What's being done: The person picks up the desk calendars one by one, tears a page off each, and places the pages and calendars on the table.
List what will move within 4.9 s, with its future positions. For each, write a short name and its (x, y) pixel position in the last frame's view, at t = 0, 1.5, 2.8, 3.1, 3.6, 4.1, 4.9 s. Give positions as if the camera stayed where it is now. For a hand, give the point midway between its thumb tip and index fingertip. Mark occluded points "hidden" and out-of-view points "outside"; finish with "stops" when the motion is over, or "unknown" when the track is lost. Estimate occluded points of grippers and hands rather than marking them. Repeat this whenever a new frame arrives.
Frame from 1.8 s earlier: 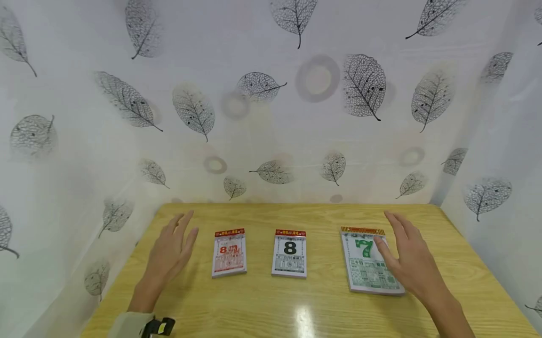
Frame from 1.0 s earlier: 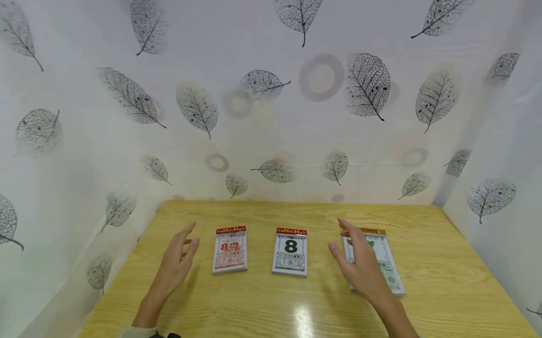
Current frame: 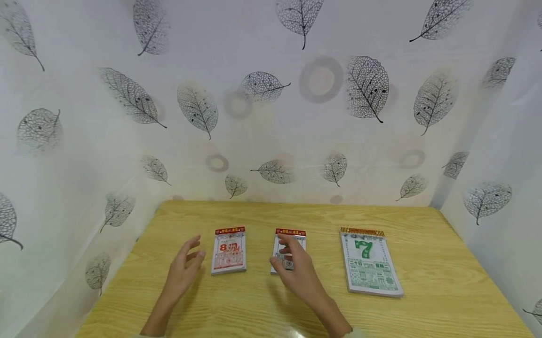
small tear-off calendar with red header: (229, 250) (230, 251) (232, 250) (233, 246) (240, 240) (253, 238) (270, 238)
left hand: (201, 244) (213, 257) (216, 258) (218, 253) (225, 247) (235, 235) (252, 230)
right hand: (273, 247) (243, 260) (244, 261) (244, 257) (253, 249) (267, 245) (285, 245)

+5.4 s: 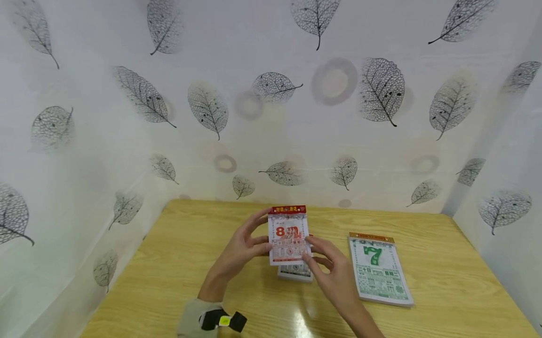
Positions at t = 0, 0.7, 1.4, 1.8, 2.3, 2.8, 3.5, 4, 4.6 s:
small tear-off calendar with red header: (289, 236) (296, 235) (298, 234) (297, 238) (302, 244) (306, 250) (304, 249) (306, 251) (297, 246)
calendar page with red 8: hidden hidden hidden (301, 236) (307, 227) (324, 233) (336, 225) (346, 223) (372, 220)
left hand: (271, 227) (278, 228) (280, 228) (280, 229) (284, 232) (289, 236) (289, 237) (289, 237) (280, 232)
right hand: (304, 248) (294, 261) (300, 261) (309, 254) (326, 237) (341, 229) (359, 225) (371, 221) (400, 220)

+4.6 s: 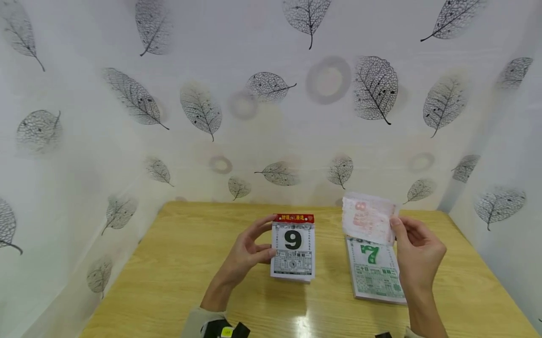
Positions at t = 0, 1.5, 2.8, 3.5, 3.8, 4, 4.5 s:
small tear-off calendar with red header: (293, 247) (253, 248) (215, 253) stops
calendar page with red 8: (368, 219) (307, 232) (248, 258) stops
left hand: (275, 234) (238, 237) (202, 241) (202, 243) stops
right hand: (396, 219) (323, 232) (252, 267) (247, 273) (246, 271) (249, 270) (271, 260)

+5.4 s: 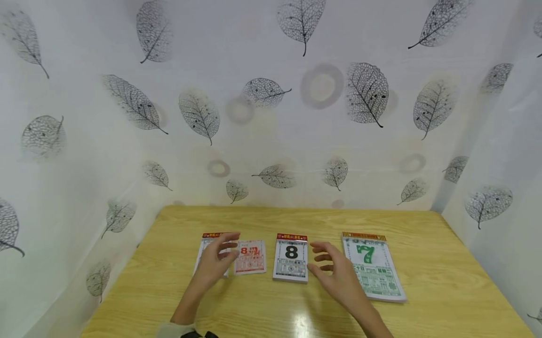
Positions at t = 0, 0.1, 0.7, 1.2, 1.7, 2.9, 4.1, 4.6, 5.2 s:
small tear-off calendar with red header: (290, 257) (290, 257) (290, 257) (292, 257) (292, 258) (295, 258) (298, 242) (300, 239) (300, 235)
left hand: (238, 244) (244, 244) (269, 256) (275, 263) (277, 267) (281, 262) (281, 237) (284, 232) (282, 230)
right hand: (308, 257) (311, 255) (312, 265) (307, 269) (305, 269) (309, 270) (313, 249) (317, 244) (310, 249)

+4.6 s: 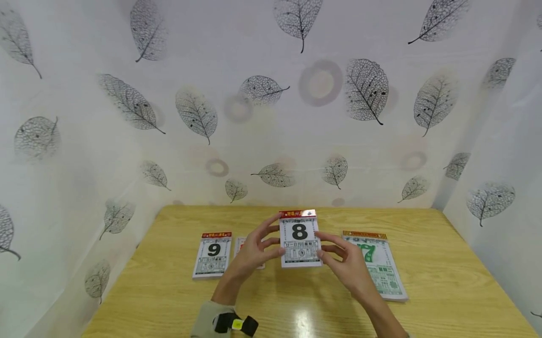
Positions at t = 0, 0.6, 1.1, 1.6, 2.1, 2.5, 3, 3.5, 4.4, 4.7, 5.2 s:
calendar page with black 8: hidden hidden hidden (301, 231) (300, 231) (302, 231) (303, 232) (309, 224) (321, 219) (323, 218) (338, 209)
right hand: (317, 244) (310, 249) (301, 260) (304, 258) (309, 254) (316, 244) (316, 237) (324, 220) (337, 212) (338, 211) (357, 204)

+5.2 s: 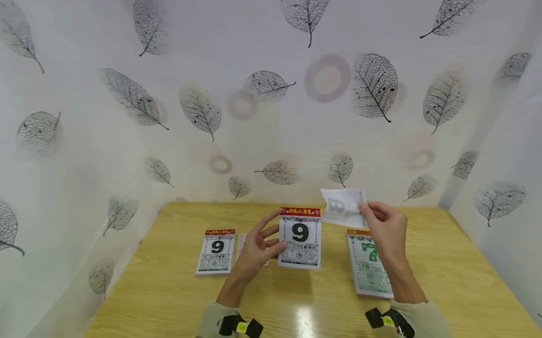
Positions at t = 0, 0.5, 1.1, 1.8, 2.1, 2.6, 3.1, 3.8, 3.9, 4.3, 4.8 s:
small tear-off calendar with red header: (300, 238) (294, 236) (295, 241) (293, 247) (293, 250) (290, 253) stops
calendar page with black 8: (344, 207) (347, 212) (337, 227) (325, 242) (324, 247) (325, 251) (325, 254) stops
left hand: (283, 228) (277, 227) (280, 231) (279, 237) (279, 239) (277, 244) (278, 245) (278, 248) (280, 247) (294, 243) (328, 251)
right hand: (363, 203) (367, 209) (352, 227) (333, 244) (331, 254) (325, 265) (327, 275) (336, 267) (339, 266) (357, 255) (384, 253)

